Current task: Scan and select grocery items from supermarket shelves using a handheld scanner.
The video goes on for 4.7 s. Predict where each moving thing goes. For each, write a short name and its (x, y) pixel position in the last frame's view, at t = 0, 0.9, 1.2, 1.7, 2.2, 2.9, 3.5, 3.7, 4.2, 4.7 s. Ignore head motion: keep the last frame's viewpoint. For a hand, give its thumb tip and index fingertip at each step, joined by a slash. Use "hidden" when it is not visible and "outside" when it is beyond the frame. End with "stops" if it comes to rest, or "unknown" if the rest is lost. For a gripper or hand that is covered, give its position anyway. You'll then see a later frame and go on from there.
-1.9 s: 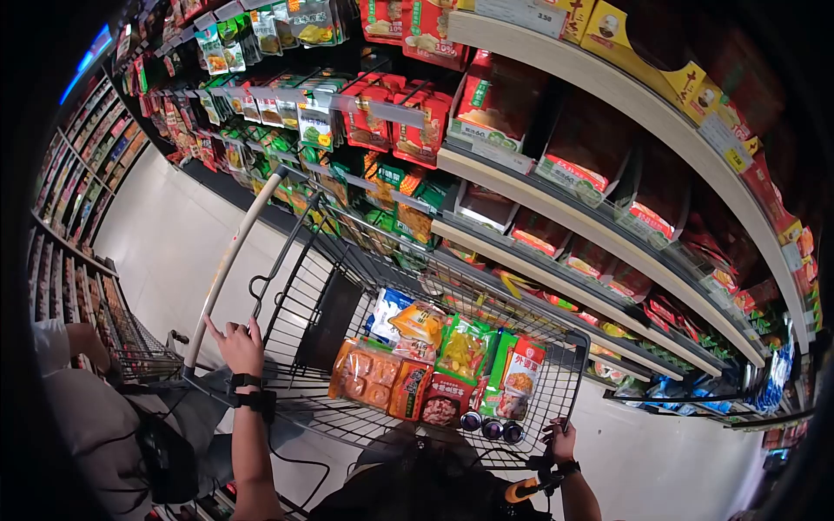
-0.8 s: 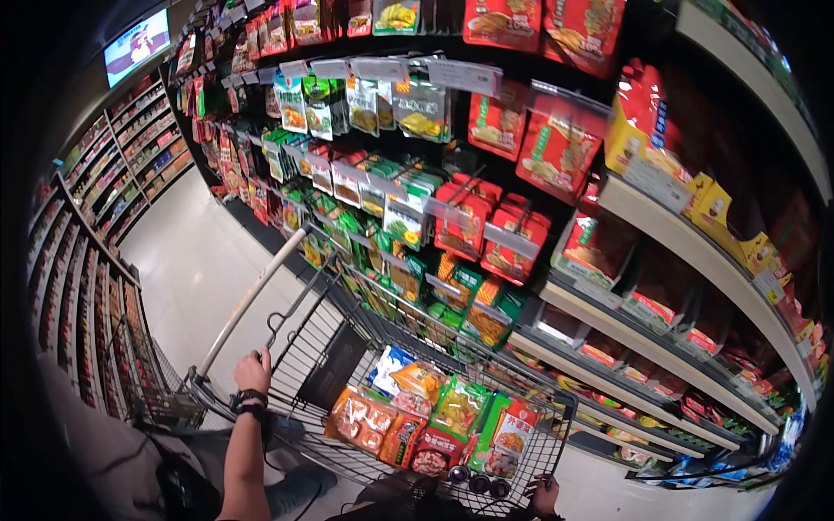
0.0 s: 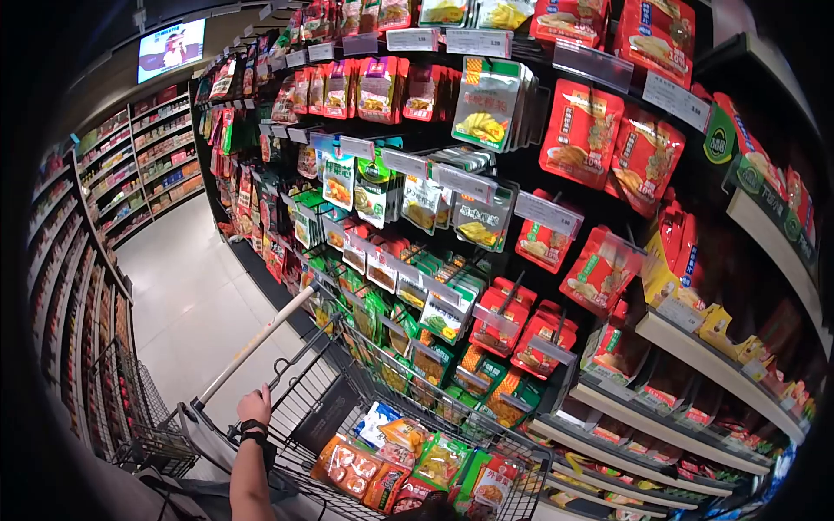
wire shopping cart: (378, 432) (368, 419) (352, 411) (325, 394) (320, 385) (300, 357) (288, 345) (285, 344) (274, 332) (271, 325)
left hand: (265, 382)/(262, 398) (257, 373)/(254, 388) (246, 356)/(243, 371) (230, 328)/(227, 342) (222, 314)/(219, 327) (209, 293)/(208, 308) (203, 282)/(201, 296) (202, 279)/(200, 293) (197, 271)/(194, 283) (194, 266)/(192, 277)
right hand: (537, 510)/(527, 513) (518, 476)/(509, 479) (495, 494)/(486, 497) (450, 489)/(450, 487) (430, 478)/(431, 476) (389, 457)/(392, 450) (366, 441)/(369, 433) (358, 431)/(360, 425) (332, 407)/(334, 401) (321, 383)/(333, 389)

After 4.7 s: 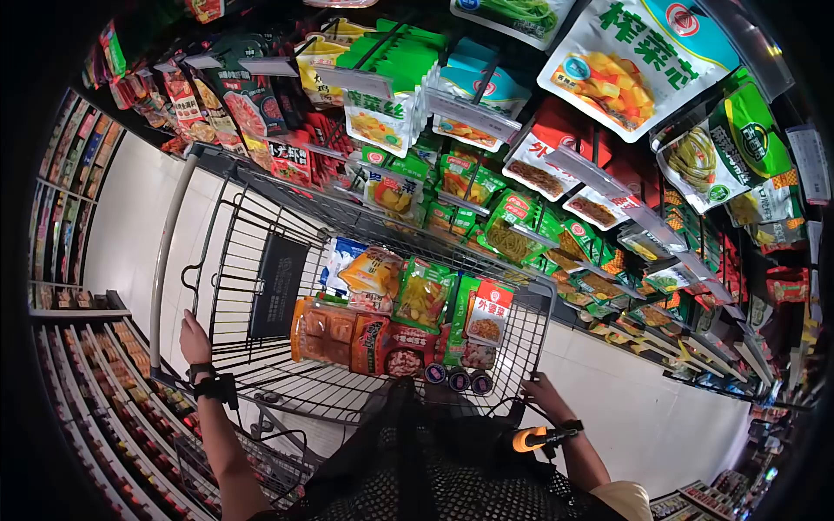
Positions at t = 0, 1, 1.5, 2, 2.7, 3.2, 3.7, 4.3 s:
black and orange barcode scanner: (534, 439) (607, 417) (550, 447) (698, 412) (647, 408) (589, 368) (535, 392) (548, 355)
red and white pickled vegetable pouch: (489, 315) (489, 315) (485, 325) (487, 322) (486, 322) (432, 301) (407, 257) (433, 260)
left hand: (187, 307)/(194, 319) (479, 325)/(468, 315) (476, 318)/(465, 315) (481, 320)/(470, 309) (491, 316)/(481, 309) (441, 290)/(443, 280) (453, 281)/(448, 294) (460, 246)/(468, 280)
right hand: (524, 378)/(528, 371) (635, 393)/(611, 383) (567, 443)/(566, 429) (660, 426)/(659, 406) (644, 415)/(639, 382) (582, 396)/(576, 369) (536, 449)/(525, 410) (524, 388)/(530, 365)

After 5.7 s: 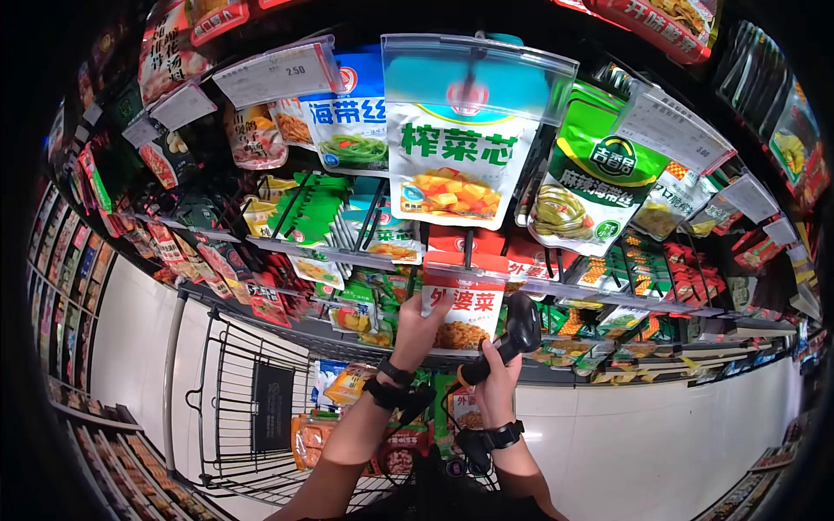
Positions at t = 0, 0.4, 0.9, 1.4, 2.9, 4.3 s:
black and orange barcode scanner: (512, 336) (512, 334) (512, 334) (510, 336) (508, 331) (569, 427)
red and white pickled vegetable pouch: (464, 306) (467, 303) (468, 303) (465, 305) (459, 304) (460, 259)
left hand: (450, 296)/(450, 294) (452, 284)/(452, 287) (453, 275)/(451, 270) (452, 275)/(449, 272) (454, 280)/(450, 280) (465, 405)/(452, 404)
right hand: (488, 340)/(500, 333) (486, 337)/(498, 332) (487, 336)/(500, 330) (485, 339)/(497, 331) (482, 338)/(496, 329) (553, 429)/(562, 415)

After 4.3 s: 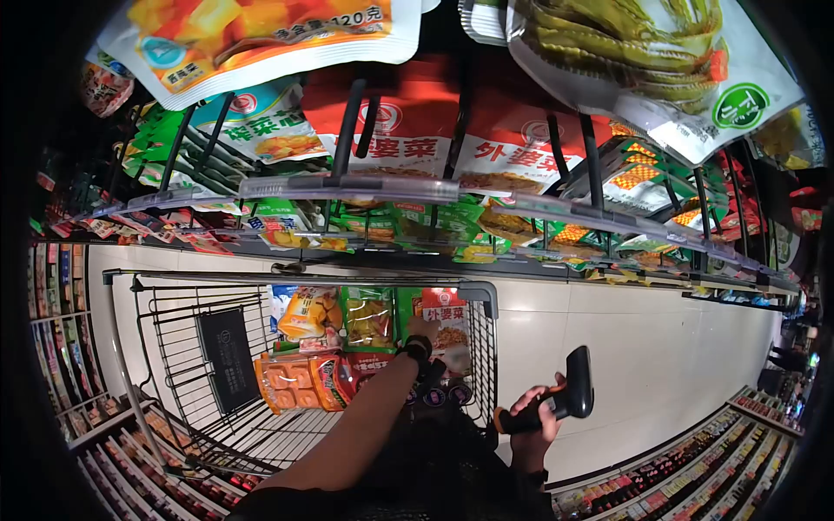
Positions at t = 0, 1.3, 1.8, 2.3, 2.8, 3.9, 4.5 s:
black and orange barcode scanner: (567, 395) (372, 503) (372, 512) (463, 424) (566, 345) (584, 297) (579, 296)
red and white pickled vegetable pouch: (444, 326) (271, 459) (241, 442) (371, 383) (521, 284) (529, 243) (517, 246)
left hand: (441, 319)/(425, 317) (306, 417)/(308, 423) (255, 407)/(258, 410) (289, 317)/(348, 321) (506, 269)/(496, 242) (530, 194)/(525, 159) (517, 199)/(516, 177)
right hand: (546, 400)/(559, 370) outside/(348, 502) outside (411, 441)/(437, 422) (531, 341)/(545, 329) (551, 295)/(561, 277) (549, 292)/(557, 282)

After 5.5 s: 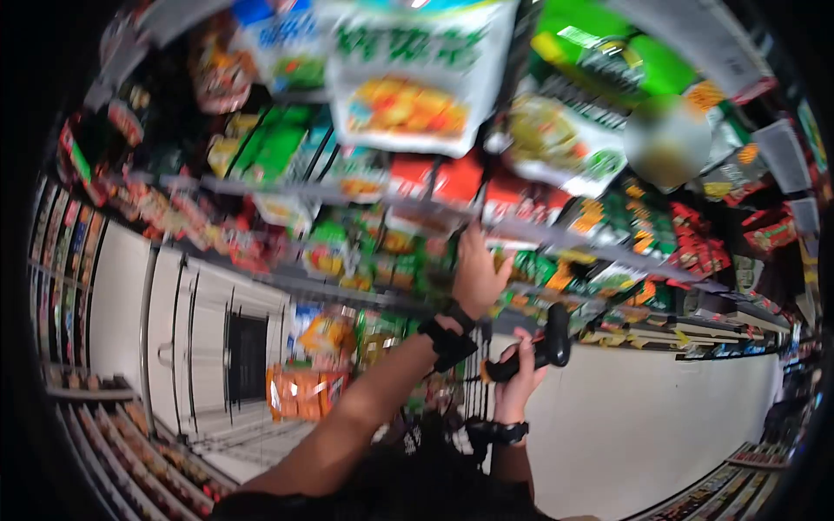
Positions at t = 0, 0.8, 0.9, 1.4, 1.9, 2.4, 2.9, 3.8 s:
wire shopping cart: (319, 358) (319, 361) (317, 364) (291, 354) (264, 342) (238, 329) (218, 333) (190, 320)
black and orange barcode scanner: (545, 345) (488, 380) (472, 381) (434, 374) (374, 362) (320, 351) (271, 339) (199, 310)
left hand: (508, 254)/(474, 214) (278, 445)/(271, 444) (268, 440)/(264, 443) (238, 422)/(235, 426) (196, 395)/(196, 403) (167, 376)/(168, 385) (147, 361)/(148, 370) (122, 333)/(122, 338)
right hand: (527, 338)/(538, 328) (481, 392)/(479, 374) (464, 396)/(466, 383) (425, 387)/(431, 376) (367, 378)/(371, 364) (314, 363)/(318, 358) (265, 349)/(271, 340) (196, 320)/(199, 318)

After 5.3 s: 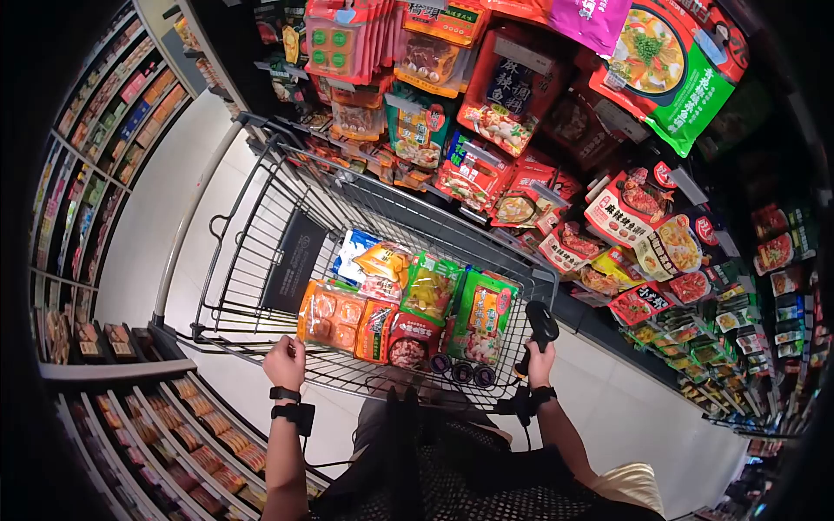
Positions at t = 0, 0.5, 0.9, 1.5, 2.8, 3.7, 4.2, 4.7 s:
wire shopping cart: (365, 276) (350, 236) stops
black and orange barcode scanner: (540, 328) (506, 309) (483, 300) (504, 313) (431, 289) (449, 291) (556, 289) (562, 300)
green fish seasoning packet: (481, 318) (481, 318) (481, 318) (470, 318) (400, 199) (397, 178) (495, 220) (491, 222)
left hand: (296, 335)/(294, 347) (286, 294)/(290, 294) (426, 294)/(416, 283) (454, 305)/(446, 303) (366, 185)/(385, 205) (399, 161)/(433, 182) (466, 195)/(468, 189) (483, 264)/(498, 241)
right hand: (530, 338)/(533, 334) (495, 320)/(498, 317) (471, 310)/(471, 308) (493, 321)/(496, 321) (417, 309)/(421, 265) (423, 324)/(430, 287) (518, 288)/(538, 269) (525, 293)/(552, 274)

